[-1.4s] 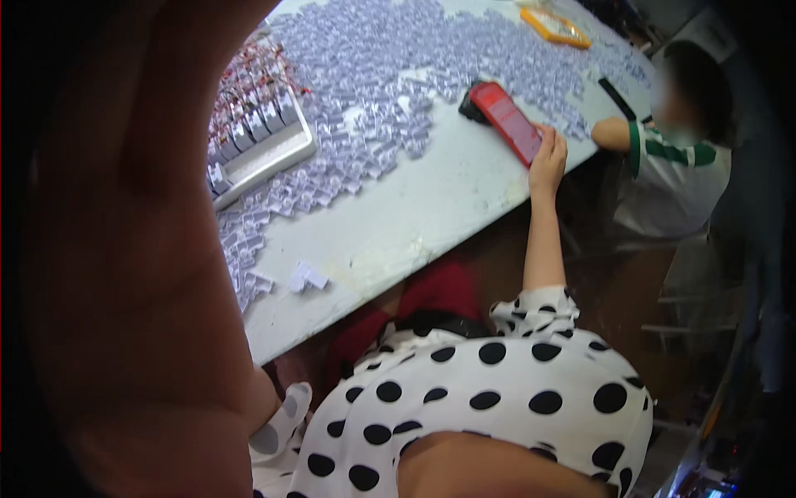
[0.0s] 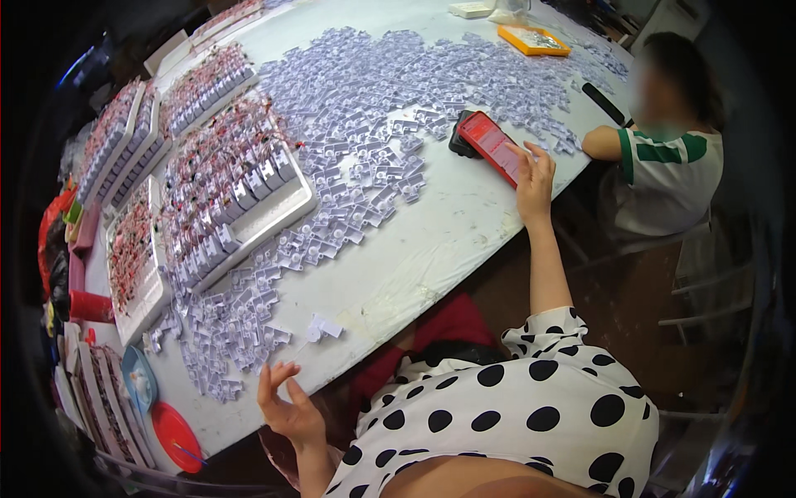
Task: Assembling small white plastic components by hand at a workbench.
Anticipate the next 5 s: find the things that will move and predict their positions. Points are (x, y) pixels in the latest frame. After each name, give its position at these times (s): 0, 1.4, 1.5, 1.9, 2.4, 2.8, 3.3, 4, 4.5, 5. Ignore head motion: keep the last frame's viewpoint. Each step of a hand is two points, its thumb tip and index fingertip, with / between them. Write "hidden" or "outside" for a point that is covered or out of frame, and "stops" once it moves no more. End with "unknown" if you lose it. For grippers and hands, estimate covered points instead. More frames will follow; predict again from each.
left hand: (293, 379)/(265, 362) (267, 380)/(253, 366) stops
right hand: (519, 156)/(511, 147) (535, 157)/(524, 151) (527, 157)/(517, 151) (519, 161)/(509, 148) (511, 159)/(517, 137) (508, 162)/(513, 140) (516, 159)/(523, 139) (510, 171)/(505, 165) (500, 172)/(498, 158) (507, 168)/(505, 153)

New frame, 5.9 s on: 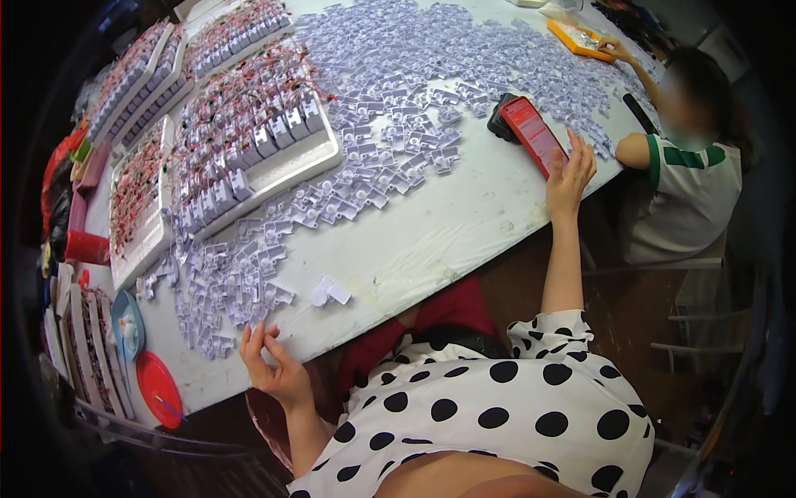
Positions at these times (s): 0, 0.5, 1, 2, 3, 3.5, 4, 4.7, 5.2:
white L-shaped plastic cover: (330, 293) (330, 293) (330, 293) (330, 293) (329, 285) (334, 265) stops
white open plastic housing shell: (281, 296) (281, 296) (281, 296) (281, 296) (281, 296) (281, 293) (313, 314) (384, 272) (384, 272)
left hand: (265, 339)/(256, 323) (265, 338)/(255, 323) (265, 336)/(259, 322) (266, 339)/(259, 325) (270, 326)/(263, 310) (280, 307)/(273, 279) (314, 319)/(315, 304) (386, 272)/(384, 242) (362, 281)/(359, 251)

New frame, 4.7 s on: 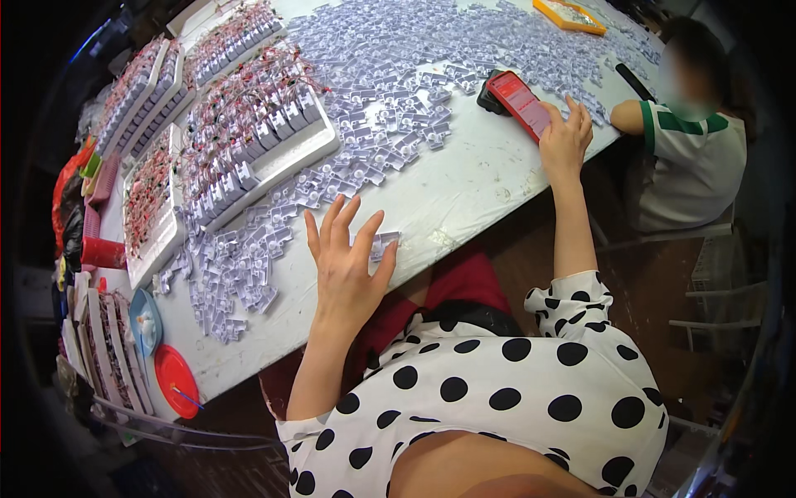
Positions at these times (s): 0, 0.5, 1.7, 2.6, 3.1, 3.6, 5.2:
small motor with wires and speaker: hidden hidden hidden hidden hidden (141, 196) (112, 210)
left hand: (387, 246)/(382, 216) (363, 255)/(358, 225) (155, 200)/(152, 194) (167, 190)/(165, 189) (171, 193)/(168, 192) (142, 187)/(142, 191) (103, 190)/(106, 195)
right hand: (551, 124)/(543, 103) (550, 129)/(539, 107) (424, 209)/(407, 197) (435, 205)/(418, 194) (432, 209)/(416, 197) (432, 210)/(415, 199) (423, 210)/(408, 202)

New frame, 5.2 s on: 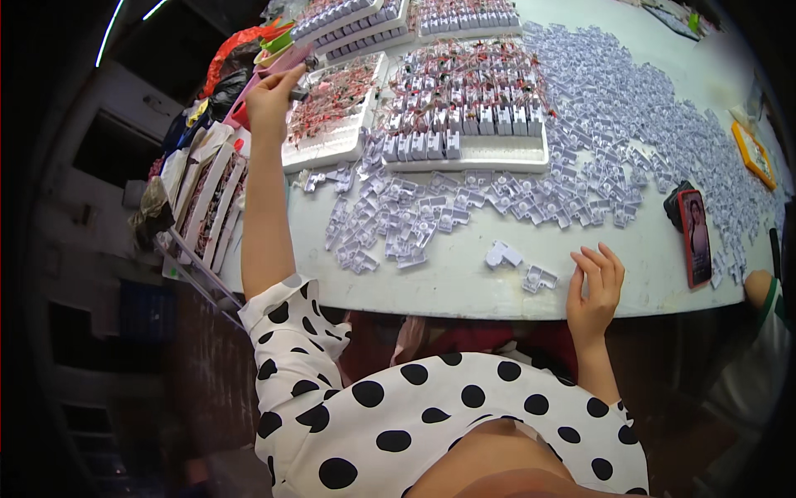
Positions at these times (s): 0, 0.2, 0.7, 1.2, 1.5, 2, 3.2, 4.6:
small motor with wires and speaker: (298, 92) (338, 118) (590, 261) (592, 287) (593, 290) (588, 277) (565, 290) (540, 277)
left hand: (299, 70)/(298, 75) (348, 82)/(352, 83) (605, 240)/(599, 238) (594, 281)/(594, 266) (590, 303)/(598, 280) (579, 287)/(584, 260) (547, 296)/(568, 285) (520, 295)/(539, 253)
right hand: (581, 268)/(576, 255) (589, 263)/(587, 249) (628, 245)/(623, 225) (633, 249)/(632, 236) (634, 255)/(633, 235) (591, 297)/(604, 276) (570, 298)/(570, 277) (550, 289)/(553, 285)

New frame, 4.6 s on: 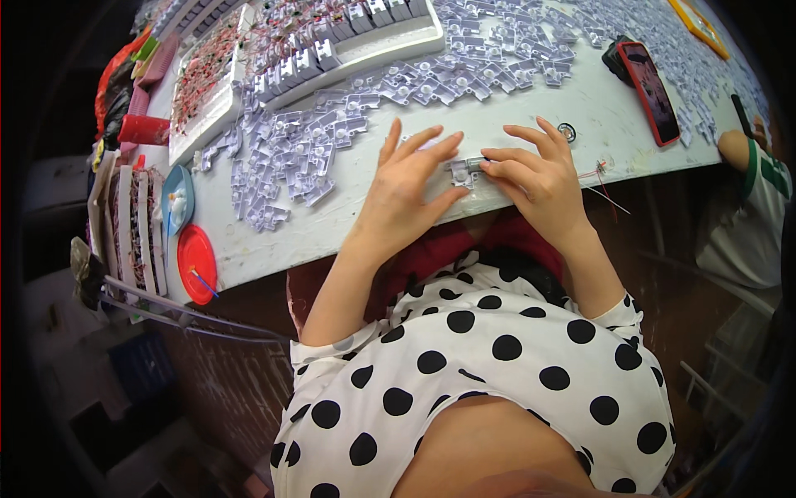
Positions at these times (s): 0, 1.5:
left hand: (457, 192)/(463, 136) (440, 197)/(449, 164)

